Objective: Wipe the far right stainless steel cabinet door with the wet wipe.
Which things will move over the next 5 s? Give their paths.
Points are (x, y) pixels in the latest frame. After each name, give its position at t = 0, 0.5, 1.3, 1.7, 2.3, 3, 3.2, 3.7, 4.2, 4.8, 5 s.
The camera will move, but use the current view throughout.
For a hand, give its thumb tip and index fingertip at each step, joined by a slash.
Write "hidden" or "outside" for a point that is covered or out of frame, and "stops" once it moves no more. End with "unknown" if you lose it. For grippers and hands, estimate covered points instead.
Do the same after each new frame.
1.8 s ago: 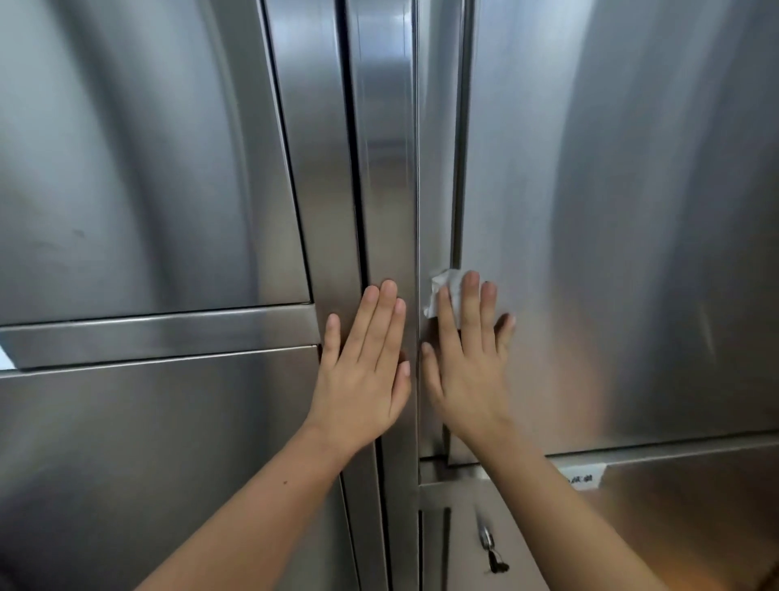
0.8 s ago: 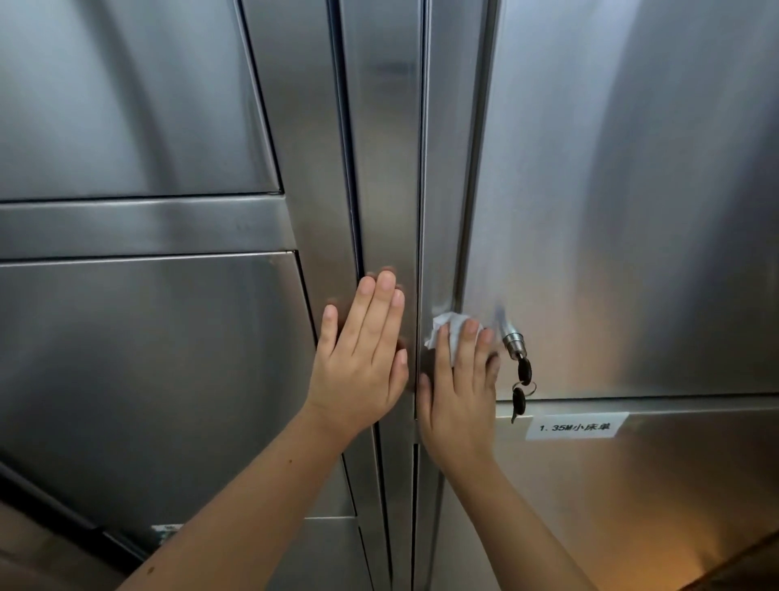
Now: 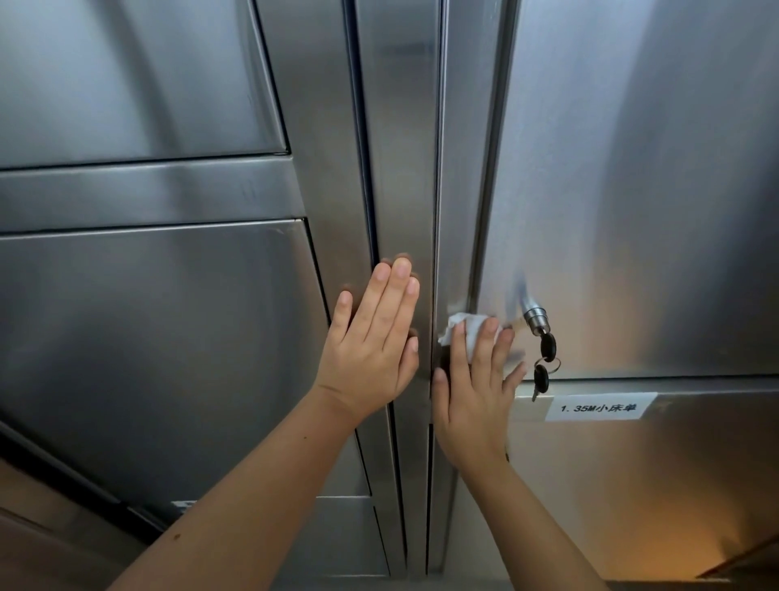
white wet wipe: (470, 329) (466, 358) (494, 97) outside hidden hidden hidden hidden hidden hidden hidden
left hand: (410, 327)/(409, 270) (405, 346)/(406, 291) (392, 175)/(377, 63) outside unknown
right hand: (445, 363)/(467, 319) (442, 390)/(464, 352) (438, 167)/(485, 96) outside unknown

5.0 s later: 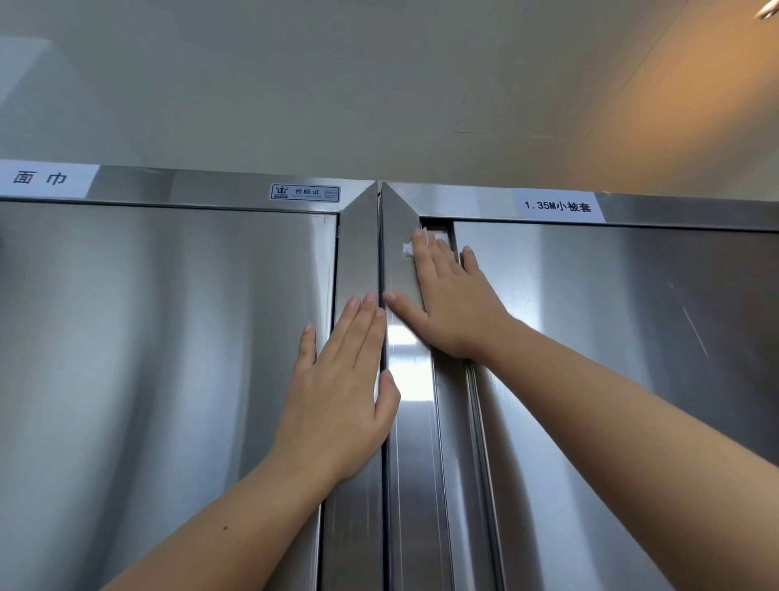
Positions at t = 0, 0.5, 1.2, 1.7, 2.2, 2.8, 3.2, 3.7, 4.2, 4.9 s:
white wet wipe: (427, 241) (426, 247) (432, 336) (439, 422) (450, 520) (458, 588) outside outside outside outside
left hand: (385, 366)/(382, 297) (384, 372)/(376, 298) (375, 447)/(366, 375) (384, 561)/(372, 460) outside/(373, 528) outside outside outside outside outside
right hand: (388, 293)/(417, 228) (389, 292)/(416, 231) (396, 392)/(422, 317) (404, 489)/(429, 401) outside/(440, 502) outside/(446, 566) outside outside outside outside

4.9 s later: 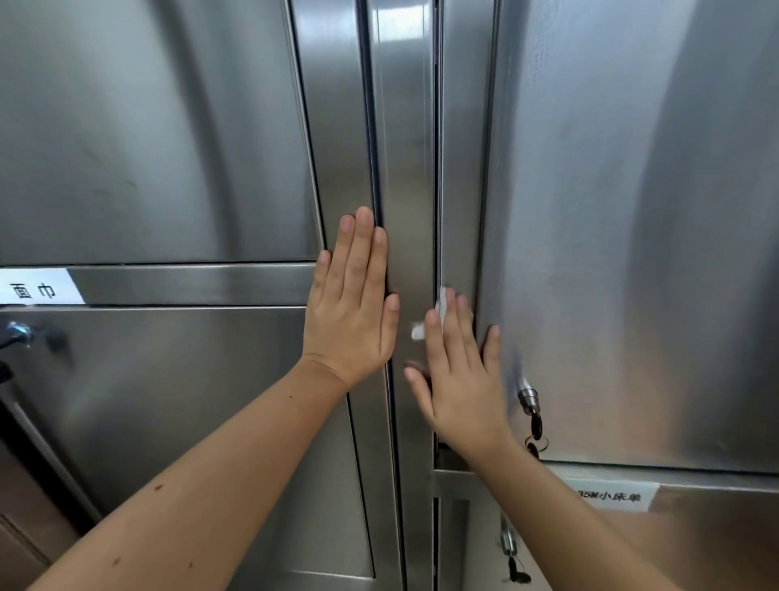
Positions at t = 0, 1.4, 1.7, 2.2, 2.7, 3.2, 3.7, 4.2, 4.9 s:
white wet wipe: (441, 313) (439, 279) (437, 313) (437, 346) (437, 369) (436, 339) (437, 426) (436, 417) (436, 297)
left hand: (387, 287)/(372, 223) (389, 288)/(373, 222) (388, 287)/(373, 222) (388, 286)/(376, 219) (385, 283)/(366, 221) (387, 284)/(370, 218) (387, 286)/(370, 220) (390, 314)/(381, 253) (388, 313)/(381, 251)
right hand: (410, 355)/(437, 296) (399, 323)/(437, 260) (398, 355)/(428, 292) (400, 385)/(420, 328) (404, 403)/(420, 351) (400, 376)/(427, 318) (409, 456)/(422, 409) (408, 449)/(422, 401) (395, 334)/(426, 274)

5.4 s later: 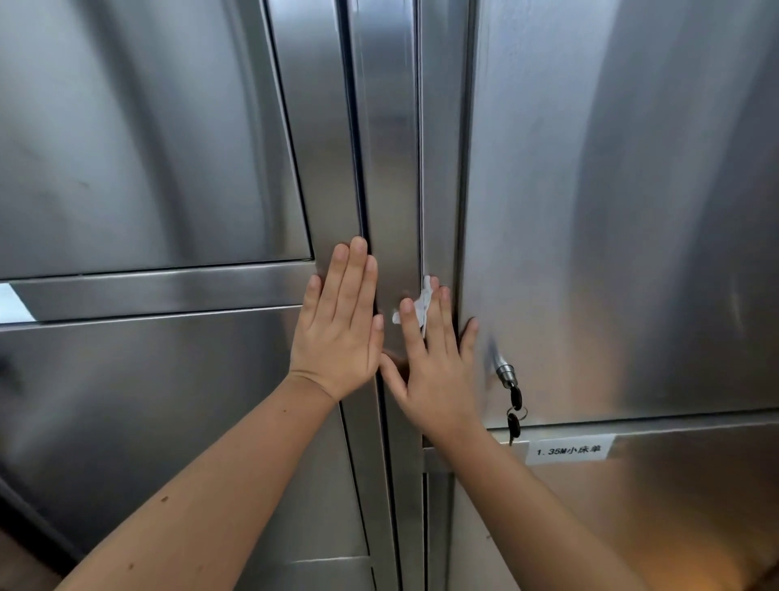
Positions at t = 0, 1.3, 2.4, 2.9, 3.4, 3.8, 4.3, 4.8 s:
white wet wipe: (421, 305) (428, 440) (451, 480) (442, 483) (451, 479) stops
left hand: (373, 307)/(365, 249) (399, 457)/(384, 424) (417, 487)/(401, 456) stops
right hand: (382, 346)/(416, 284) (417, 482)/(423, 433) (429, 517)/(448, 471) (428, 511)/(458, 465) (428, 507)/(452, 463) (426, 513)/(451, 469) (423, 512)/(452, 468) (422, 507)/(452, 461)

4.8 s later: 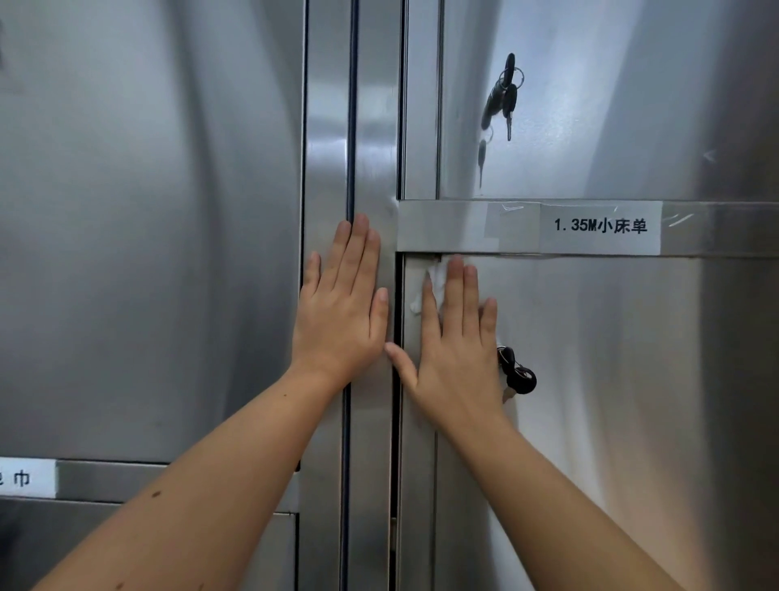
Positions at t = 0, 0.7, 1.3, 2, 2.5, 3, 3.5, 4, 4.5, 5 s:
white wet wipe: (437, 286) (440, 355) (436, 442) (435, 568) outside outside outside outside outside outside
left hand: (380, 285)/(368, 224) (380, 309)/(366, 256) (380, 444)/(362, 389) (385, 585)/(363, 531) outside outside outside outside outside outside
right hand: (391, 332)/(440, 276) (395, 403)/(436, 344) (396, 491)/(433, 426) outside/(431, 550) outside outside outside outside outside outside

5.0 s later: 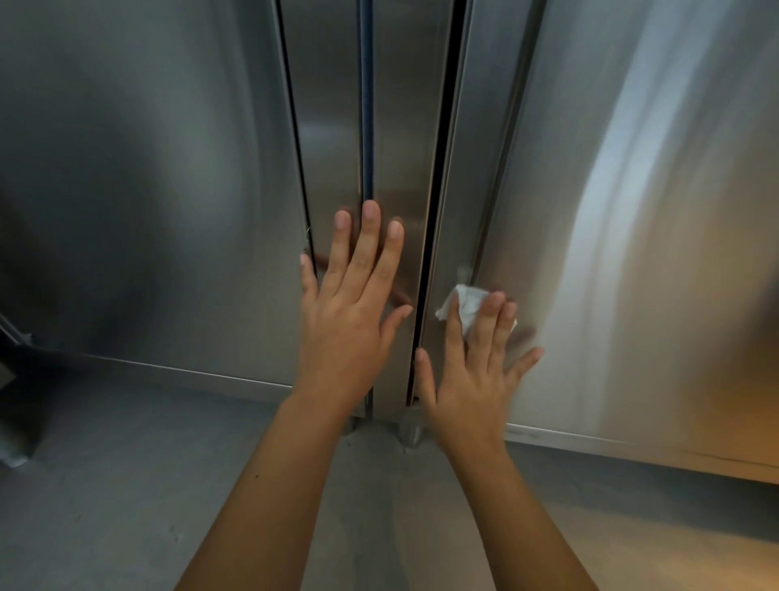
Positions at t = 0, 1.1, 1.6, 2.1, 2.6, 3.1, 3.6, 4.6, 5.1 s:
white wet wipe: (470, 306) (454, 378) (450, 397) (452, 394) (482, 282) (533, 75) outside hidden hidden
left hand: (407, 303)/(382, 218) (402, 302)/(380, 227) (402, 300)/(381, 224) (403, 295)/(390, 224) (423, 232)/(405, 136) outside unknown
right hand: (422, 345)/(472, 291) (422, 413)/(454, 360) (424, 420)/(446, 378) (432, 421)/(447, 377) (439, 332)/(477, 264) (479, 152)/(527, 54) outside unknown

